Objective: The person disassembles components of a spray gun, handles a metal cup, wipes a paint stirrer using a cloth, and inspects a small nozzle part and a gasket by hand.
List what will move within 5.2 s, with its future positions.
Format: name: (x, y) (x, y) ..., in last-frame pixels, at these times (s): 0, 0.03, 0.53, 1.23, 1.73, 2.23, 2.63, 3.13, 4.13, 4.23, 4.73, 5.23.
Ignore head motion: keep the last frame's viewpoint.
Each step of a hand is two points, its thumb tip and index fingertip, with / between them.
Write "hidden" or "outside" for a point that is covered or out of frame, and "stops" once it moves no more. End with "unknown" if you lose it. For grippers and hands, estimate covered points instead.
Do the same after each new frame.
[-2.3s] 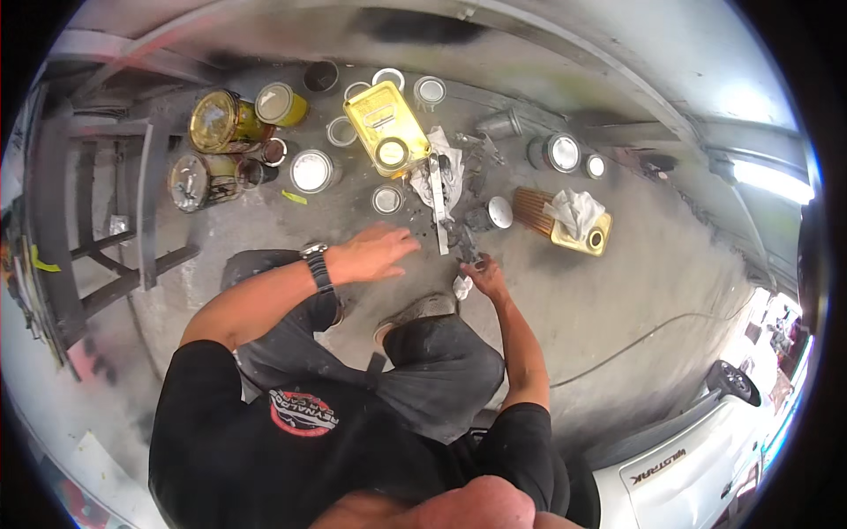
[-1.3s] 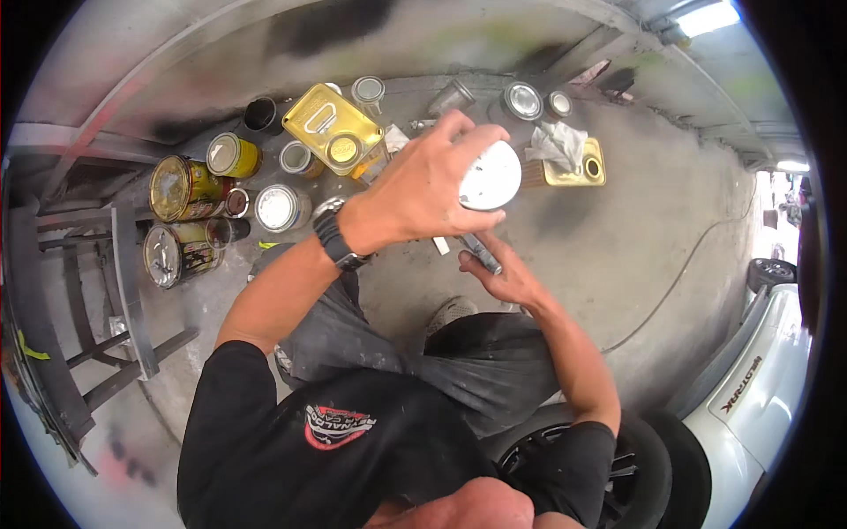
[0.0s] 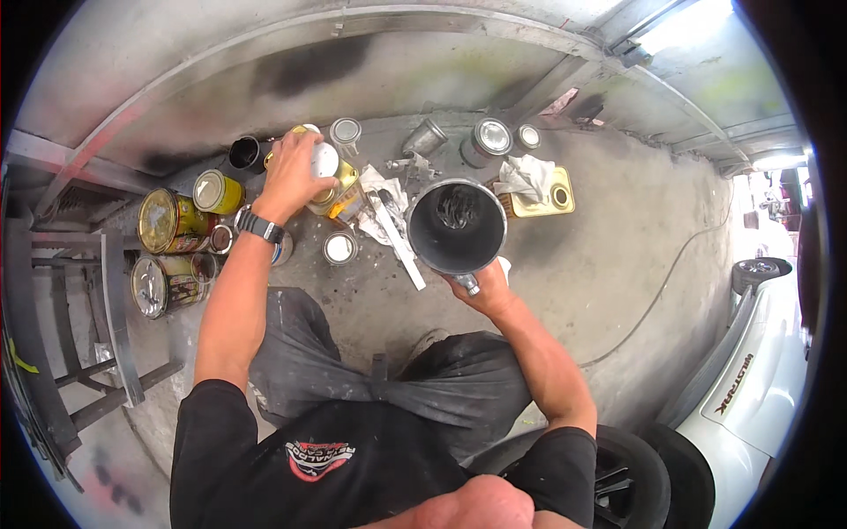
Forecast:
grey spray gun with metal cup: (457, 245) (457, 244) (447, 224) (422, 151) (446, 162) (476, 145) (485, 148) (498, 155) (481, 153) (474, 153) (481, 155) (482, 161)
round silver spray gun lid: (320, 160) (319, 161) (248, 158) (261, 245) stops
left hand: (334, 176)/(322, 132) (333, 177)/(321, 133) (270, 172)/(242, 133) (272, 260)/(250, 226) (272, 264)/(255, 230) (264, 246)/(244, 215) (437, 253)/(438, 252) (456, 253)/(462, 248) (439, 236)/(443, 223) (432, 216)/(435, 199) (459, 191)/(466, 175) (466, 202)/(475, 185)
right hand: (444, 269)/(445, 250) (444, 269)/(445, 250) (443, 248)/(447, 263) (412, 157)/(421, 180) (425, 198)/(419, 205) (473, 164)/(452, 185) (475, 156)/(449, 175) (483, 162)/(457, 180) (451, 175)/(446, 189) (444, 179)/(441, 190) (446, 193)/(443, 195) (452, 198)/(448, 202)

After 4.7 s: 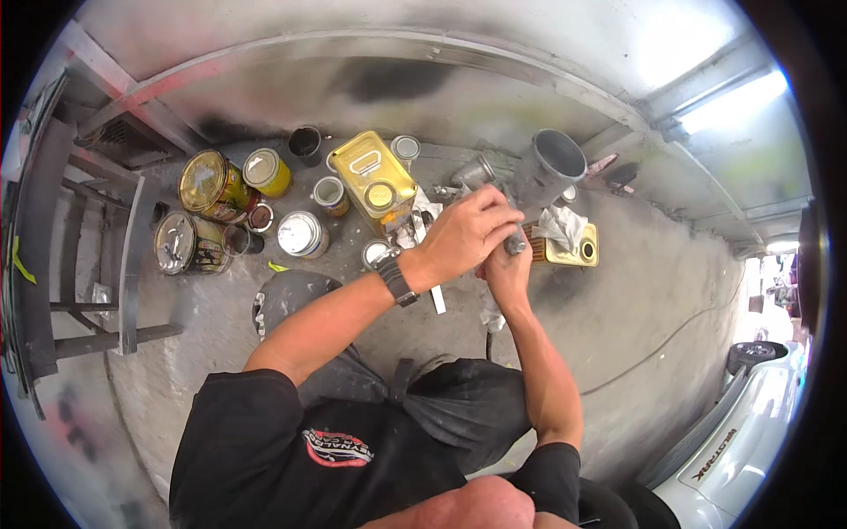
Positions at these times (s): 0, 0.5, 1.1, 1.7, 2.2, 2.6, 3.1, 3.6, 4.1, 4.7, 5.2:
grey spray gun with metal cup: (529, 198) (528, 204) (531, 204) (517, 202) (512, 201) (521, 208) (520, 203) (521, 202) (528, 192) (518, 197) (512, 207)
plastic cup of black paint: (306, 144) (306, 144) (306, 144) (306, 144) (306, 144) (306, 144) (283, 136) (295, 145) (386, 149) (389, 189) (386, 190)
left hand: (509, 225)/(518, 212) (513, 236)/(524, 223) (513, 264)/(522, 250) (420, 204)/(425, 180) (318, 162)/(278, 142) (321, 154)/(288, 137) (298, 144)/(264, 128) (292, 151)/(267, 114) (368, 158)/(340, 86) (402, 211)/(378, 141) (406, 223)/(376, 145)
right hand: (492, 225)/(487, 227) (496, 231)/(490, 234) (496, 235)/(495, 239) (495, 221)/(489, 238) (490, 224)/(486, 234) (492, 231)/(492, 238) (498, 224)/(495, 234) (496, 214)/(493, 222) (502, 212)/(504, 213) (491, 218)/(491, 221) (483, 238)/(495, 232)

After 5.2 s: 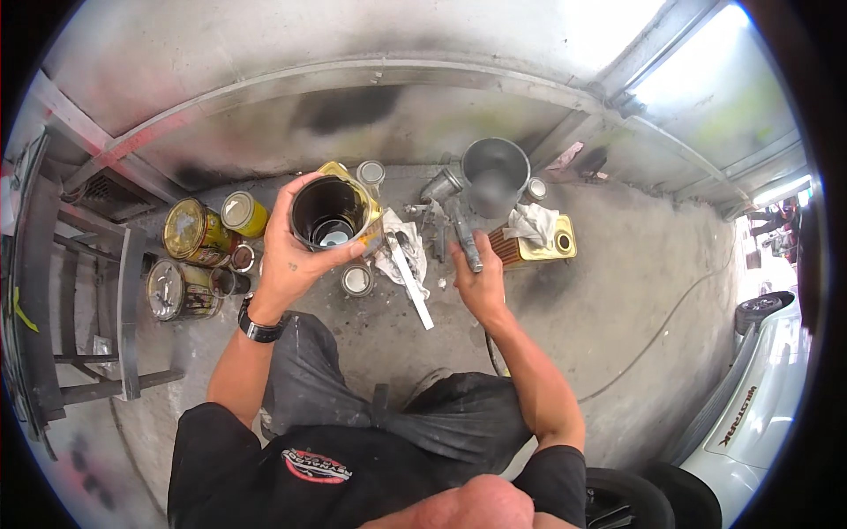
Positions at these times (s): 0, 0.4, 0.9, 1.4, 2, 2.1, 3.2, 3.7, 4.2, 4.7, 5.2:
grey spray gun with metal cup: (474, 212) (450, 224) (458, 206) (418, 227) (386, 268) (397, 264) (450, 235) (414, 239) (413, 265) (436, 269) (462, 295)
plastic cup of black paint: (328, 214) (313, 204) (296, 199) (299, 207) (330, 210) (321, 192) (319, 219) (293, 215) (366, 222) (366, 218) (347, 249)
left hand: (361, 243)/(324, 174) (364, 245)/(324, 173) (361, 239)/(320, 171) (356, 246)/(325, 167) (341, 230)/(339, 151) (340, 220)/(318, 142) (329, 226)/(296, 176) (330, 228)/(297, 176) (332, 224)/(332, 150) (343, 211)/(319, 148) (330, 250)/(306, 189)
right hand: (449, 246)/(462, 238) (444, 254)/(459, 237) (452, 248)/(466, 241) (437, 275)/(441, 253) (409, 309)/(407, 277) (411, 304)/(410, 274) (437, 270)/(447, 256) (427, 281)/(432, 264) (416, 298)/(416, 272) (427, 298)/(427, 275) (455, 313)/(458, 316)

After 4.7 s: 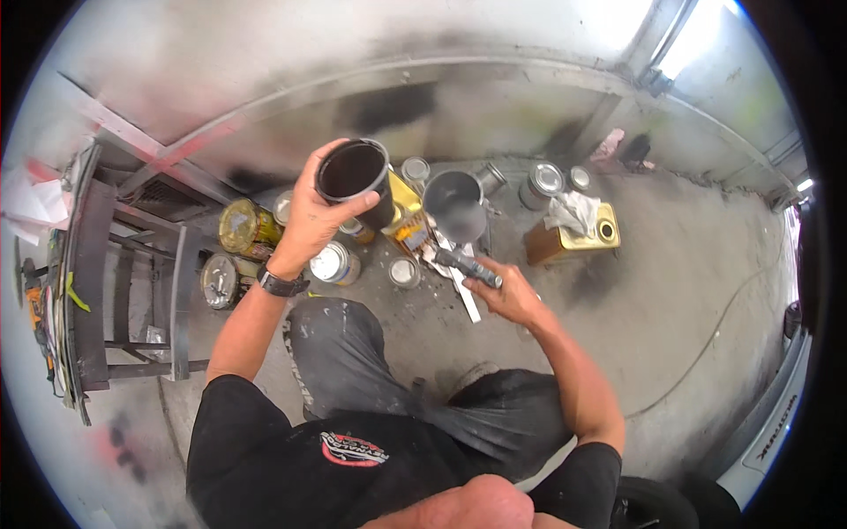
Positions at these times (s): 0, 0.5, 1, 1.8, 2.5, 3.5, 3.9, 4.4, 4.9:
grey spray gun with metal cup: (453, 241) (508, 286) (504, 291) stops
plastic cup of black paint: (357, 179) (349, 213) (360, 220) (383, 224) (409, 256) (408, 250) stops
flat metal paint stirrer: (463, 287) (463, 287) (442, 257) (506, 197) (434, 262) (430, 250) (423, 258) (417, 256) (418, 264)
left hand: (378, 197)/(354, 141) (370, 235)/(346, 179) (382, 247)/(357, 187) (418, 251)/(406, 194) (434, 283)/(435, 224) (432, 282)/(434, 222) (430, 281)/(430, 221) (429, 279)/(431, 220) (428, 273)/(427, 214)
right hand: (467, 284)/(469, 263) (502, 305)/(506, 309) (463, 305)/(473, 298) (611, 298)/(608, 268) (455, 263)/(456, 246) (438, 264)/(435, 243) (435, 267)/(434, 246) (436, 265)/(433, 244) (440, 275)/(433, 251)

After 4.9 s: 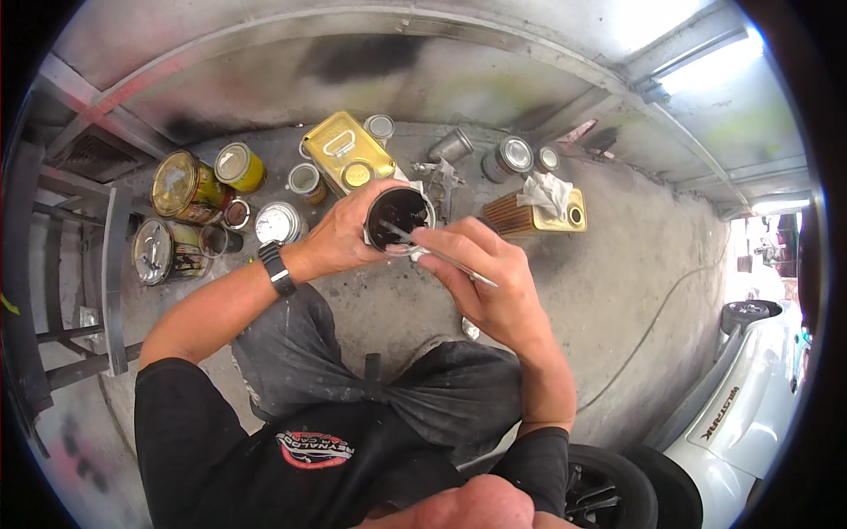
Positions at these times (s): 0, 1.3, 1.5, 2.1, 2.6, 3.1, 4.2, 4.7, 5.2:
plastic cup of black paint: (398, 221) (348, 162) (315, 139) (218, 145) (213, 147) (221, 150) stops
flat metal paint stirrer: (437, 253) (479, 168) (504, 171) (481, 254) (452, 255) (428, 267) (434, 246) (429, 264) (442, 283)
white wiping cloth: (547, 193) (547, 193) (547, 193) (547, 193) (547, 193) (547, 193) (430, 232) (429, 237) (435, 242)
left hand: (404, 250)/(409, 183) (367, 191)/(340, 129) (337, 161)/(300, 110) (234, 145)/(197, 133) (234, 151)/(185, 139) (429, 236)/(430, 231) (413, 219)/(421, 218) (430, 236)/(435, 243) (434, 225)/(439, 236)
right hand: (437, 258)/(434, 231) (559, 183)/(538, 169) (577, 190)/(558, 174) (520, 245)/(513, 241) (486, 279)/(476, 268) (451, 301)/(445, 294) (438, 290)/(434, 298) (436, 297)/(428, 305) (456, 329)/(450, 337)

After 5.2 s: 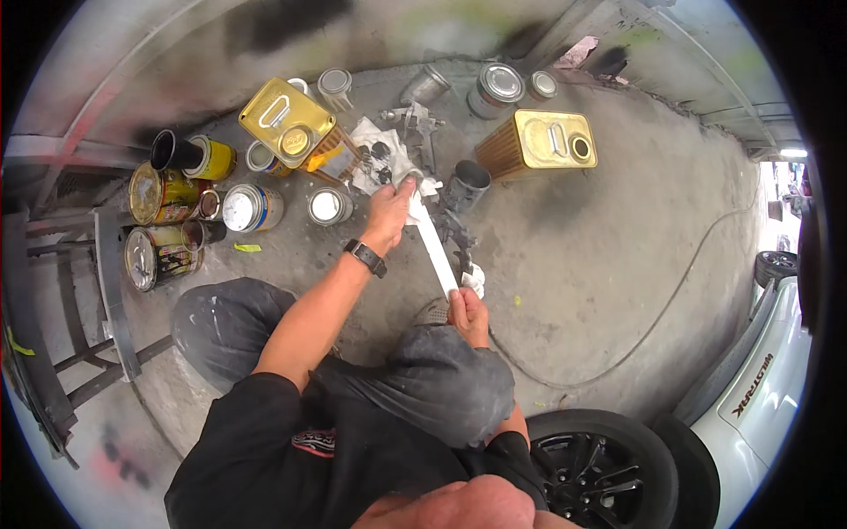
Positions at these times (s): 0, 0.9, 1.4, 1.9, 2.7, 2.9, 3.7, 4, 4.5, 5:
flat metal paint stirrer: (431, 238) (428, 193) (423, 218) (429, 220) (434, 215) (435, 214) (451, 203) (432, 216) (313, 137) (290, 121)
white wiping cloth: (416, 193) (424, 206) (391, 171) (396, 171) (424, 189) (429, 187) (419, 187) (395, 166) (382, 160) (375, 148)
left hand: (411, 174)/(420, 186) (411, 192)/(423, 191) (392, 163)/(402, 164) (393, 157)/(398, 158) (413, 177)/(425, 178) (415, 182)/(426, 182) (412, 180)/(420, 175) (401, 159)/(404, 157) (417, 203)/(408, 184) (238, 289)/(216, 240)
right hand: (452, 289)/(447, 298) (447, 264)/(449, 235) (454, 289)/(445, 258) (459, 283)/(452, 255) (453, 277)/(435, 270) (452, 277)/(433, 269) (476, 274)/(485, 248) (469, 287)/(470, 267) (383, 190)/(376, 156) (482, 241)/(498, 231)

